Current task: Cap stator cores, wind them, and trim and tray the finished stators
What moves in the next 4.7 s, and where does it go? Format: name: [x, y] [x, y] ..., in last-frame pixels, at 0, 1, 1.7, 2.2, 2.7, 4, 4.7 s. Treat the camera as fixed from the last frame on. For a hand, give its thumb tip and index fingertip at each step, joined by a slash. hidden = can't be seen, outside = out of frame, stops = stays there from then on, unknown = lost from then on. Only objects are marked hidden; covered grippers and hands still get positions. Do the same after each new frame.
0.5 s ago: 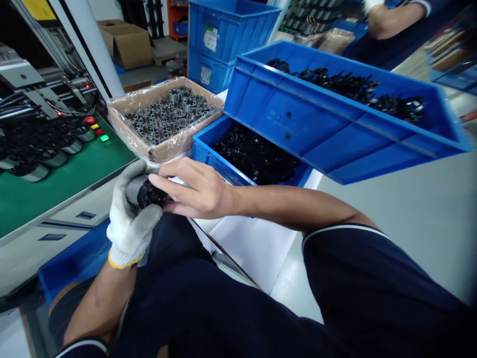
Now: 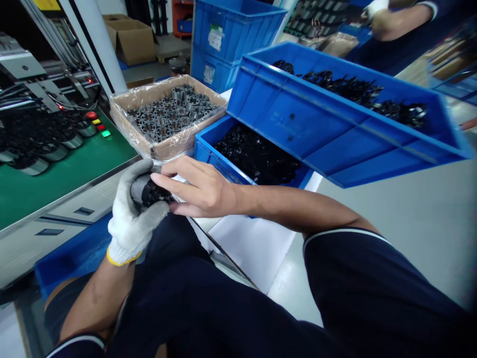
silver stator core: [139, 190] [139, 201] [207, 193] [207, 190] [193, 188] [136, 193] [130, 192]
left hand: [167, 203]/[147, 165] [155, 200]/[149, 176] [221, 196]/[219, 187] [214, 197]/[206, 187] [195, 204]/[191, 180] [153, 210]/[139, 161] [156, 209]/[128, 161]
right hand: [164, 199]/[153, 180] [166, 193]/[153, 172] [186, 148]/[180, 138] unknown

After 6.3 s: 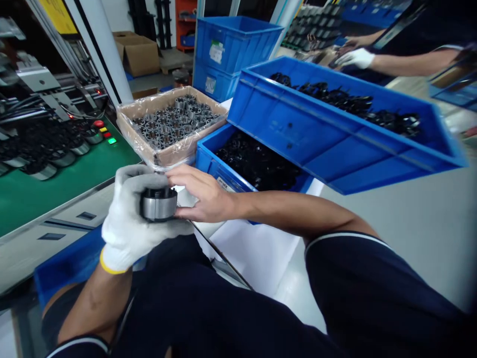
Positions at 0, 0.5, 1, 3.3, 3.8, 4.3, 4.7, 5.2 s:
silver stator core: [159, 206] [162, 199] [166, 191] hidden hidden hidden hidden hidden
black pronged end cap: [158, 191] [162, 186] [162, 180] hidden hidden hidden hidden hidden
silver stator core: hidden hidden hidden hidden hidden [133, 161] [79, 203] [131, 189]
black plastic end cap: hidden hidden hidden hidden [226, 153] [226, 156] [222, 137] [164, 189]
left hand: [189, 218]/[163, 178] [176, 216]/[159, 180] [176, 212]/[159, 170] [151, 119]/[131, 101] [202, 126]/[197, 124] [129, 166]/[129, 141] [23, 202]/[91, 169] [132, 203]/[118, 167]
right hand: [167, 215]/[163, 189] [171, 202]/[165, 181] [175, 193]/[165, 179] [225, 172]/[226, 171] [237, 169]/[232, 169] [235, 169]/[236, 172] [218, 145]/[219, 142] [165, 207]/[157, 178]

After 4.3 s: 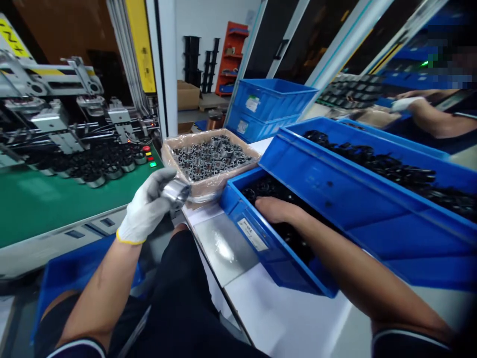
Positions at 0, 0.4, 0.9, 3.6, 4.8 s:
silver stator core: [176, 192] [127, 220] [168, 216] hidden [233, 243]
black plastic end cap: [252, 197] [253, 181] [198, 226] hidden hidden
left hand: [175, 198]/[175, 172] [96, 213]/[141, 191] [168, 232]/[160, 192] unknown
right hand: [259, 212]/[261, 216] [248, 188]/[250, 185] [194, 243]/[196, 215] [197, 220]/[203, 189] unknown

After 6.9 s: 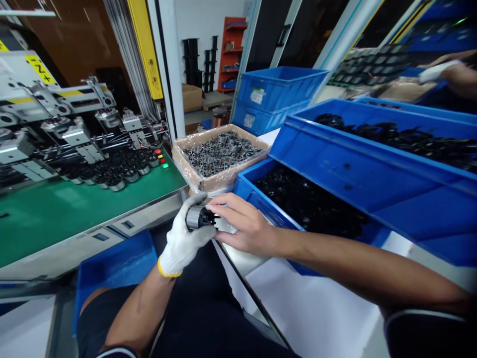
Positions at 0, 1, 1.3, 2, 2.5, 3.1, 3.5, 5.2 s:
silver stator core: [195, 218] [197, 215] [199, 206] [201, 216] [209, 220] [201, 215] [208, 225] hidden
black pronged end cap: [208, 217] [210, 219] [210, 212] [205, 205] [209, 208] [209, 213] [208, 216] hidden
left hand: [211, 227]/[202, 196] [213, 232]/[201, 194] [203, 206]/[203, 187] [220, 221]/[198, 193] [209, 235]/[206, 204] [238, 208]/[215, 171] [210, 231]/[204, 208] [236, 157]/[238, 150]
right hand: [209, 231]/[206, 211] [217, 214]/[213, 212] [218, 212]/[213, 206] [214, 224]/[213, 202] [214, 227]/[211, 203] [208, 214]/[202, 199] [210, 232]/[207, 215] [261, 206]/[264, 207]

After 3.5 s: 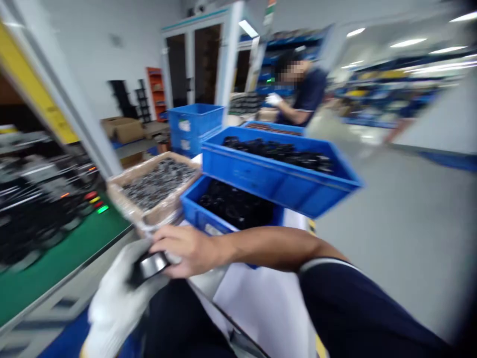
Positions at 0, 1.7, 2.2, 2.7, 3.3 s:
silver stator core: hidden hidden hidden [123, 254] [127, 265]
black plastic end cap: hidden hidden [204, 199] [192, 187] [140, 264]
left hand: [157, 270]/[148, 246] [175, 182]/[176, 175] [185, 177]/[184, 174] [101, 258]/[122, 234] [115, 271]/[132, 241]
right hand: [154, 273]/[148, 255] [206, 220]/[210, 219] [204, 213]/[206, 214] [186, 194]/[184, 180] [141, 289]/[135, 253]

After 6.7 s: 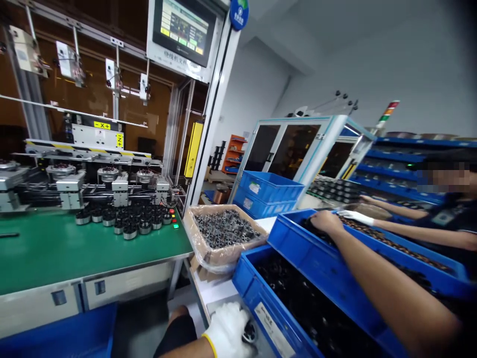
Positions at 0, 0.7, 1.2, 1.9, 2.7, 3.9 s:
silver stator core: [250, 334] [248, 332] [234, 313] [210, 280] [212, 287] [215, 297]
black pronged end cap: hidden [223, 311] [233, 277] [226, 286] [226, 293] [225, 299]
left hand: [257, 352]/[250, 325] [265, 357]/[263, 323] [239, 313]/[232, 279] [227, 297]/[214, 259] [229, 305]/[215, 264] [229, 316]/[226, 274]

